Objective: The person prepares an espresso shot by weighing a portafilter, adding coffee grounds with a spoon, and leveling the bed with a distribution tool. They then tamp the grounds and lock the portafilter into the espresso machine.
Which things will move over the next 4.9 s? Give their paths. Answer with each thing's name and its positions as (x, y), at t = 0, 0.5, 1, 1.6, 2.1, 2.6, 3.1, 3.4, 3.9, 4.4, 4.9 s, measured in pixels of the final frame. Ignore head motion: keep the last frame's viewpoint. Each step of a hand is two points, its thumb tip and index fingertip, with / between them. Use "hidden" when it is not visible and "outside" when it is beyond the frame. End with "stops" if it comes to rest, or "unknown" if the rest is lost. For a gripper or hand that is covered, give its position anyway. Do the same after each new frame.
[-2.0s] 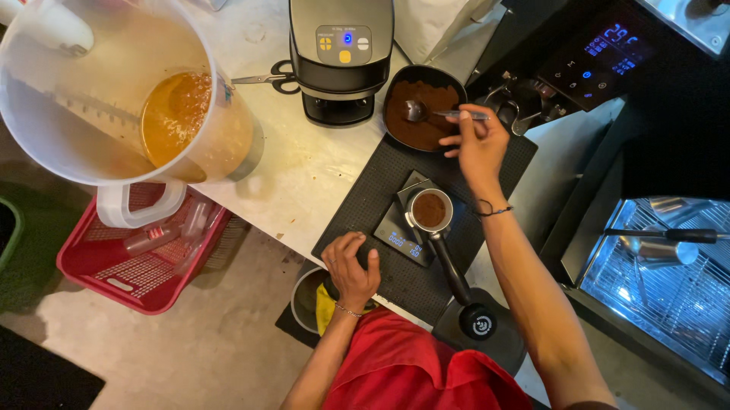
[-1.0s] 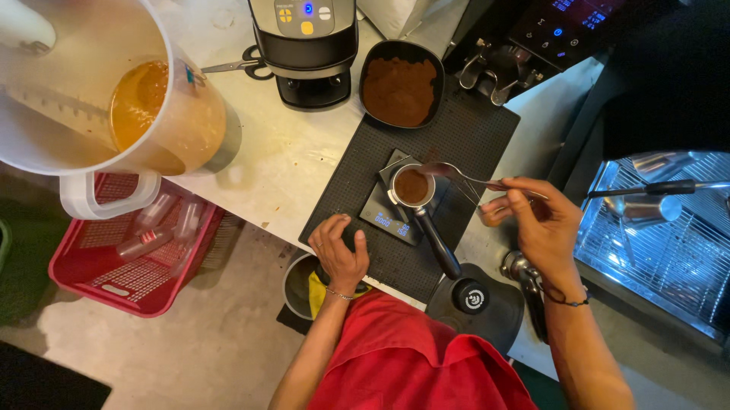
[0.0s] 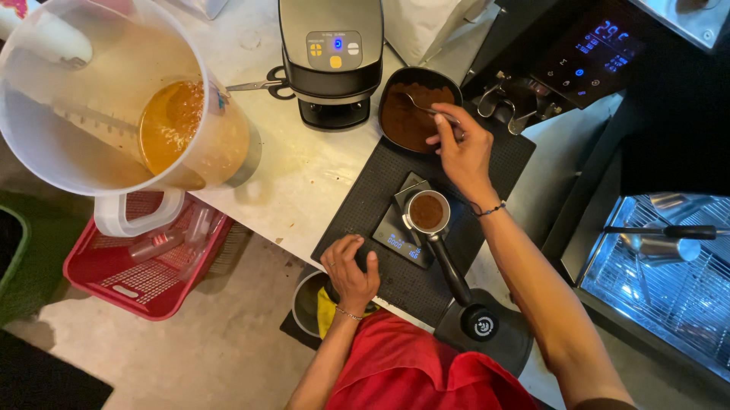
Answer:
metal spoon: (429, 109) (461, 124) (487, 214) (489, 154) (429, 103) (435, 115) (486, 179) (483, 212) (487, 215) stops
right hand: (440, 117)/(434, 105) (489, 130)/(484, 122) (522, 224)/(514, 214) (520, 164)/(515, 152) (439, 114)/(431, 105) (461, 120)/(455, 110) (526, 186)/(520, 174) (520, 225)/(512, 214) (524, 227)/(516, 218) (525, 226)/(517, 215) (525, 219)/(518, 207)

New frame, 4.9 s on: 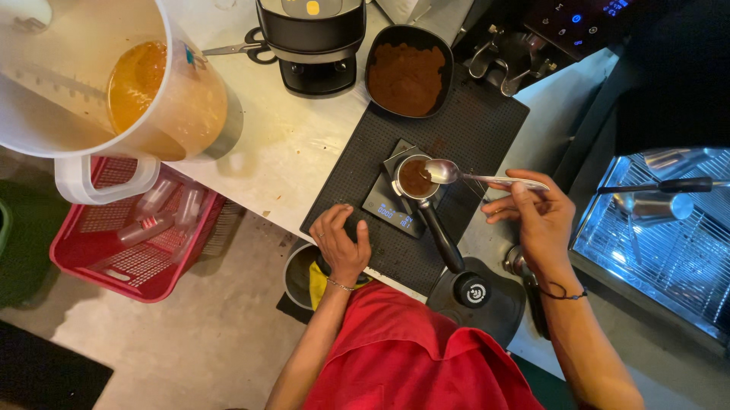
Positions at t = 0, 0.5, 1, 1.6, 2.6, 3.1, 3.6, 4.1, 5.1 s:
metal spoon: (482, 178) (496, 144) (481, 100) (486, 163) (484, 102) (441, 108) stops
black-handled portafilter with coffee grounds: (427, 208) (427, 208) (427, 208) (427, 208) (427, 208) (427, 208) (426, 207) (484, 253) (450, 355)
silver dosing funnel ring: (417, 177) (417, 177) (417, 177) (417, 177) (417, 177) (417, 177) (417, 177) (484, 217) (455, 332)
left hand: (361, 221)/(352, 210) (361, 222)/(351, 210) (361, 222)/(350, 211) (362, 222)/(352, 209) (360, 221)/(351, 210) (360, 222)/(351, 210) (361, 223)/(352, 211) (363, 234)/(367, 228) (401, 348)/(402, 360)
right hand: (518, 184)/(510, 172) (535, 152)/(527, 143) (506, 111)/(502, 96) (521, 159)/(510, 157) (521, 104)/(509, 101) (465, 123)/(471, 110) (423, 237)/(426, 243) (465, 262)/(460, 268) (444, 361)/(435, 361)

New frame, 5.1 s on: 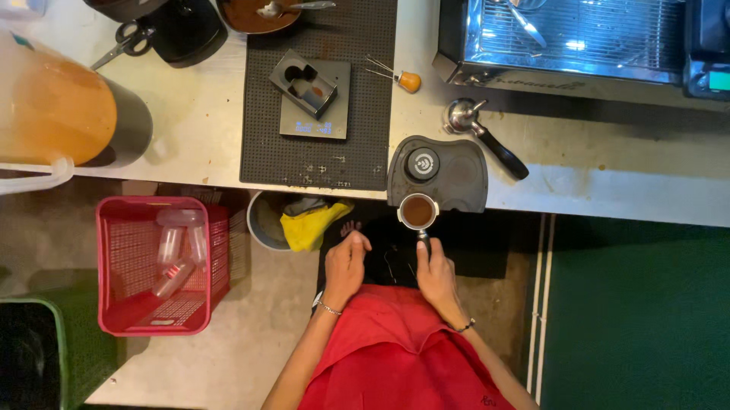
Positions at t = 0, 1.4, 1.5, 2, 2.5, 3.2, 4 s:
needle distribution tool with orange handle: (399, 77) (407, 116) (435, 151) (427, 218) (423, 218) (418, 217) (424, 228)
left hand: (358, 237)/(368, 251) (426, 258)/(416, 269) stops
right hand: (424, 245)/(421, 252) (405, 133)/(414, 109) (424, 162)/(430, 144) (430, 229)/(425, 216) (418, 219)/(416, 207) (421, 223)/(417, 212) (421, 231)/(420, 219)

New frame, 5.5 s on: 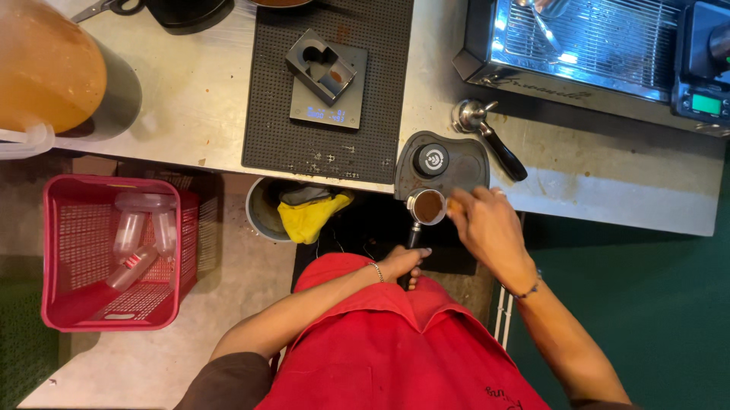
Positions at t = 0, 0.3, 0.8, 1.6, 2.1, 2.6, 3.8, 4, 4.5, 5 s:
needle distribution tool with orange handle: (452, 205) (452, 216) (448, 198) (440, 220) (450, 209) (442, 201) (449, 217) (443, 201) (434, 212) (438, 216)
right hand: (447, 216)/(449, 201) (449, 221)/(449, 206) (448, 211)/(448, 196) (444, 231)/(444, 218) (446, 221)/(446, 210) (442, 215)/(438, 204) (446, 221)/(448, 216) (443, 213)/(442, 205) (438, 220)/(437, 208) (439, 228)/(440, 217)

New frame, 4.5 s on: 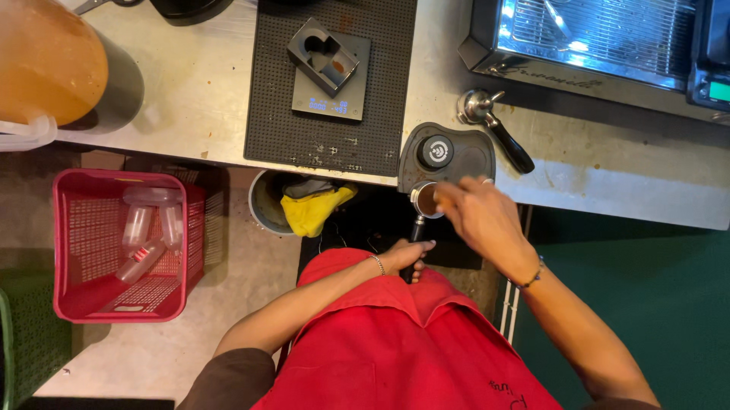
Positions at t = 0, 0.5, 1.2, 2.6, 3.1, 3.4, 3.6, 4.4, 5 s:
needle distribution tool with orange handle: (439, 205) (443, 209) (454, 203) (471, 213) (470, 211) (462, 122) (424, 88) (424, 99) (424, 99)
left hand: (435, 245)/(426, 257) (435, 246)/(427, 257) (436, 246)/(427, 257) (436, 245)/(428, 256) (435, 244)/(426, 256) (435, 244)/(425, 256) (435, 244)/(426, 256) (437, 281)/(428, 240) (431, 259)/(421, 229)
right hand: (443, 213)/(442, 201) (444, 221)/(444, 211) (448, 211)/(452, 202) (487, 217)/(478, 214) (486, 208)/(476, 206) (461, 134)/(466, 114) (437, 98)/(436, 82) (417, 231)/(414, 238) (425, 227)/(425, 235)

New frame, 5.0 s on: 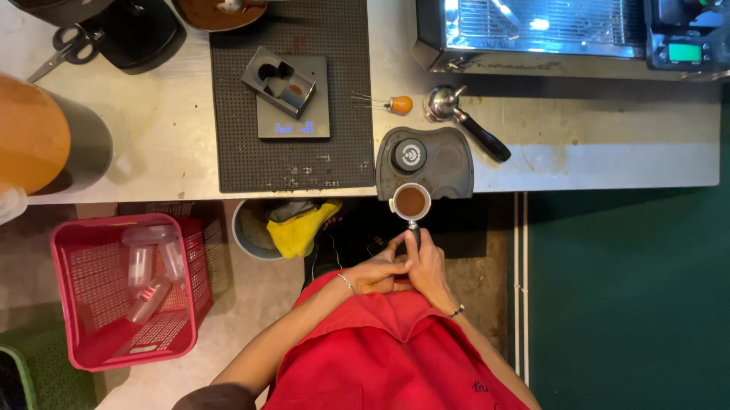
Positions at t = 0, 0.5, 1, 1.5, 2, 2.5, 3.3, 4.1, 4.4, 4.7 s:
silver dosing funnel ring: (411, 202) (410, 205) (432, 195) (443, 160) stops
black tamper with white logo: (409, 155) (409, 155) (409, 155) (407, 157) (412, 208) (413, 207) (411, 206) (418, 168) (408, 159) (403, 159)
left hand: (418, 265)/(407, 234) (428, 268)/(419, 260) (427, 261)/(424, 267) (425, 244)/(423, 267) (424, 247)/(421, 269) (423, 247)/(420, 269) (424, 245)/(420, 267) (424, 241)/(422, 264) (429, 244)/(425, 263) (433, 268)/(426, 263)
right hand: (410, 233)/(412, 241) (398, 230)/(423, 217) (411, 206)/(443, 178) (399, 177)/(405, 139) (427, 227)/(400, 201) (429, 222)/(396, 211) (421, 225)/(388, 205) (405, 194)/(405, 148) (414, 179)/(413, 147) (396, 245)/(398, 253)

